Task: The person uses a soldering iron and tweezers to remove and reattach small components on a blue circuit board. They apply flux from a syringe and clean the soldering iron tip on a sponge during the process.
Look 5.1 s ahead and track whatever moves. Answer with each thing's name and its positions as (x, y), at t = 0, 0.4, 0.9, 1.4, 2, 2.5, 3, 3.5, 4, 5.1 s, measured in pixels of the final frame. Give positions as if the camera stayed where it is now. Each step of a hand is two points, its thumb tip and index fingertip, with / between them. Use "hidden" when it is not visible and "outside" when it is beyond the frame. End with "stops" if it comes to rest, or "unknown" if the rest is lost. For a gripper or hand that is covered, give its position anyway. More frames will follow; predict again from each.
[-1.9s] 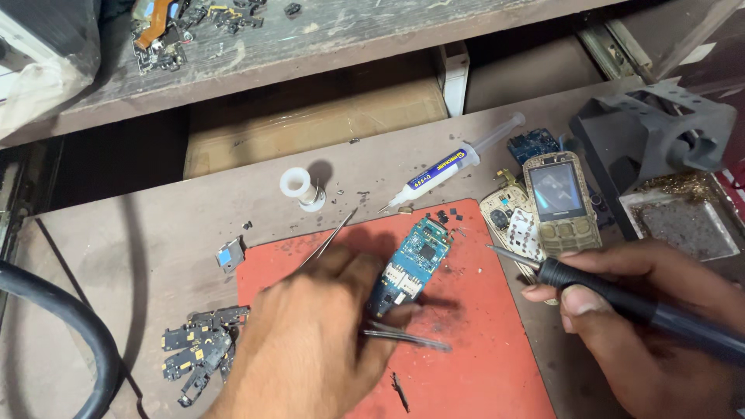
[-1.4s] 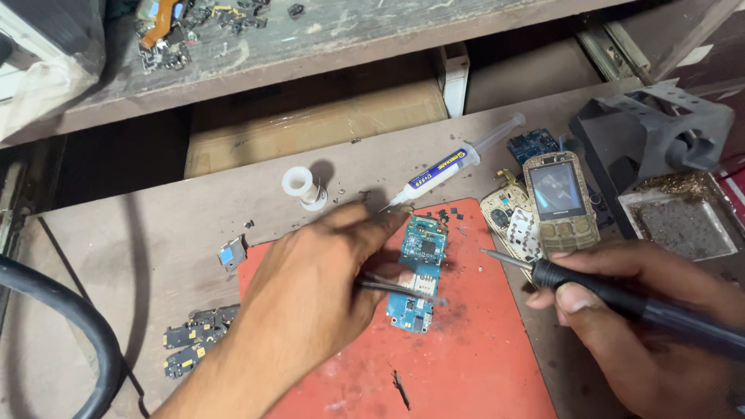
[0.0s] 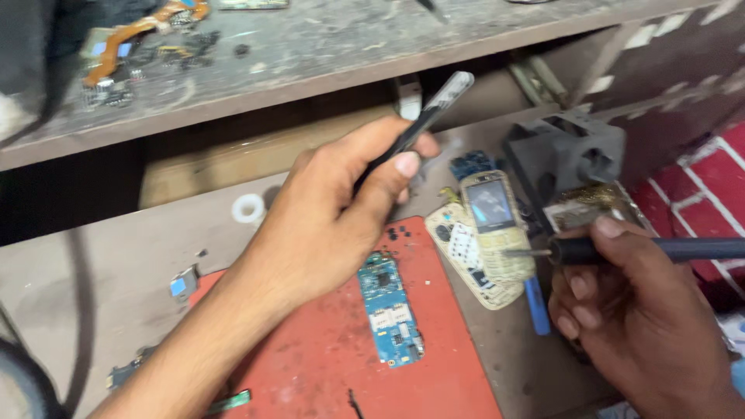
dark-handled soldering iron: (646, 250) (737, 235) (737, 228) (722, 236) (729, 235) (744, 238) (600, 227) (567, 218) (624, 214) (607, 240)
metal tweezers with perforated handle: (413, 132) (571, 123) (586, 133) (579, 126) (584, 128) (583, 135) (294, 166) (291, 231) (444, 194) (384, 250)
flux syringe with blue label: (407, 183) (407, 183) (407, 183) (407, 183) (407, 183) (407, 183) (407, 183) (407, 183) (432, 169) (383, 166)
left hand: (413, 168)/(426, 160) (568, 144)/(574, 114) (582, 152)/(587, 123) (573, 144)/(573, 119) (577, 144)/(575, 119) (553, 136)/(587, 103) (299, 168)/(322, 122) (318, 195)/(309, 173) (416, 193)/(414, 167) (390, 194)/(343, 51)
right hand: (614, 234)/(584, 249) (661, 220)/(654, 206) (629, 209)/(634, 186) (618, 206)/(623, 181) (624, 204)/(627, 183) (699, 221)/(679, 205) (565, 221)/(525, 209) (525, 207)/(496, 194) (607, 197)/(572, 185) (576, 223)/(540, 200)

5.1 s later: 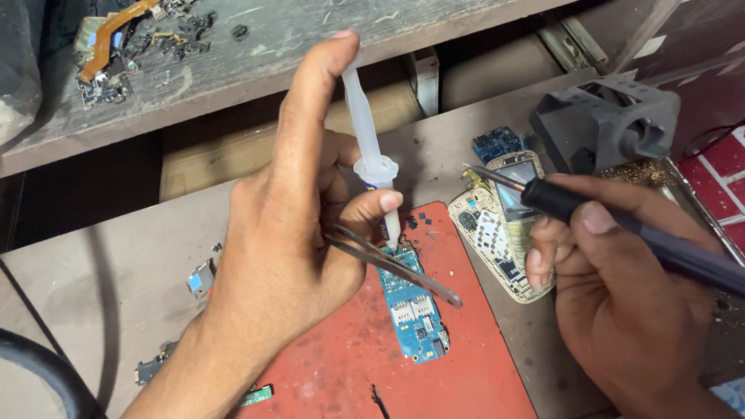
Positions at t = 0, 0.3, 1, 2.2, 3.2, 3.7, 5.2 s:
dark-handled soldering iron: (634, 235) (631, 235) (631, 240) (634, 235) (637, 237) (638, 237) (604, 219)
metal tweezers with perforated handle: (384, 261) (390, 261) (412, 271) (417, 272) (408, 263) (402, 264) (268, 271)
flux syringe with blue label: (376, 171) (381, 169) (406, 172) (412, 169) (403, 169) (399, 167) (262, 209)
left hand: (389, 196)/(324, 37) (394, 186)/(340, 37) (409, 186)/(379, 48) (408, 194)/(410, 61) (401, 187)/(397, 59) (394, 182)/(384, 52) (286, 204)/(187, 141)

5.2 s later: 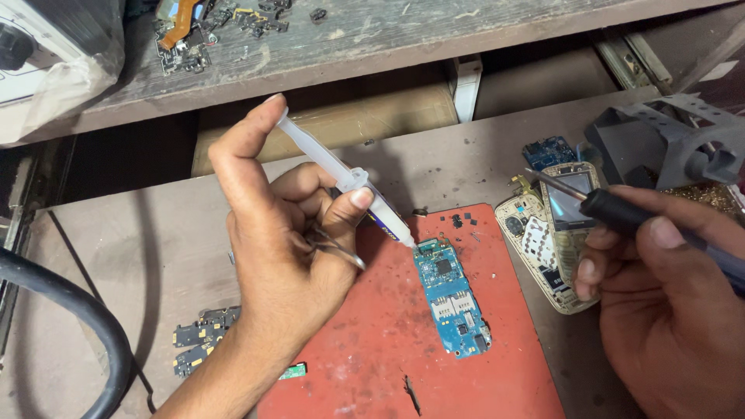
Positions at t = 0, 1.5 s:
metal tweezers with perforated handle: (332, 248) (400, 241)
flux syringe with blue label: (354, 183) (404, 209)
left hand: (354, 186)/(276, 113) (374, 224)/(387, 191)

